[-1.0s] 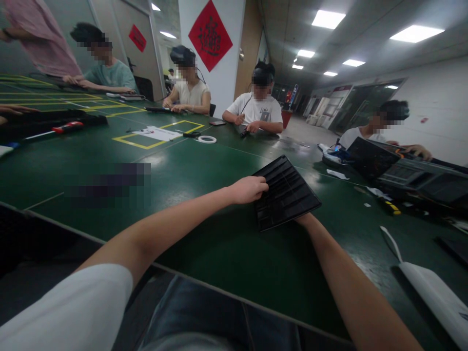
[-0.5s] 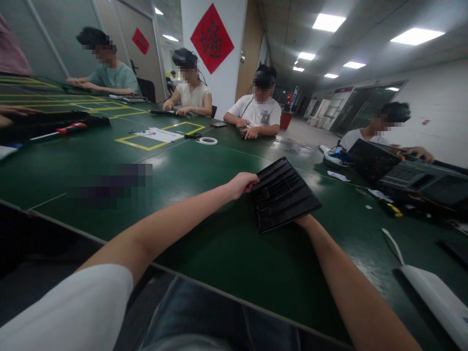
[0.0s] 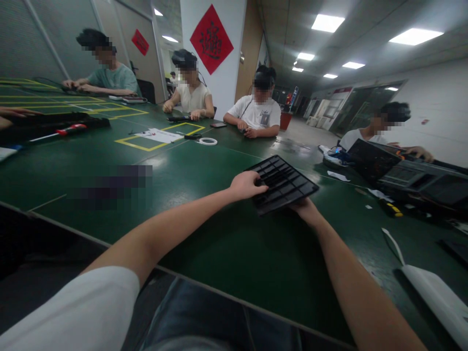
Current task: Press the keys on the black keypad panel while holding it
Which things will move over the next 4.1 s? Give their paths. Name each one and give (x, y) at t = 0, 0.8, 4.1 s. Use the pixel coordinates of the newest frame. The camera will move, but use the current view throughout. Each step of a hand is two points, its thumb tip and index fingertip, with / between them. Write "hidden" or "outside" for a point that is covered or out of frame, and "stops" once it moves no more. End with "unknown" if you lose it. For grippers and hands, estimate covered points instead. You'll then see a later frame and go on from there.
black plastic grid panel: (279, 184) hidden (286, 197)
right hand: (288, 200)/(287, 188) (330, 210)/(337, 206) (285, 208)/(279, 195)

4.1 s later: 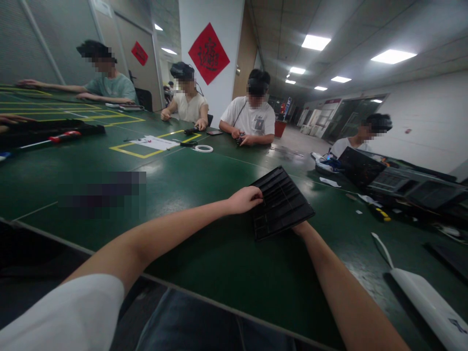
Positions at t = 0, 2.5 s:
black plastic grid panel: (279, 203) (270, 196)
right hand: (279, 214)/(273, 202) (271, 207)/(270, 198)

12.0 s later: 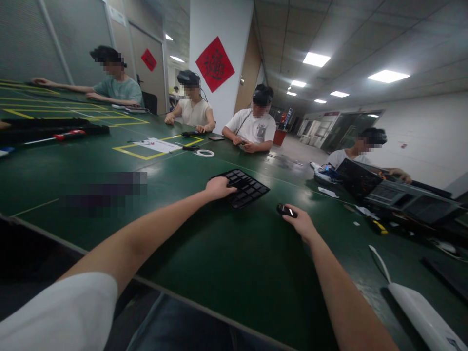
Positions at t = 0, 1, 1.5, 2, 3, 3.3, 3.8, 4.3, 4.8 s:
black plastic grid panel: (241, 188) (271, 208) (271, 209) (271, 209) (272, 209) (273, 209) (272, 209) (272, 209) (270, 202)
left hand: (236, 189)/(226, 190) (264, 211)/(259, 203) (254, 199)/(253, 196) (257, 197)/(255, 204) (257, 208)/(256, 211) (256, 207)/(258, 207) (251, 208)/(257, 207) (254, 197)/(253, 199) (257, 205)/(251, 200)

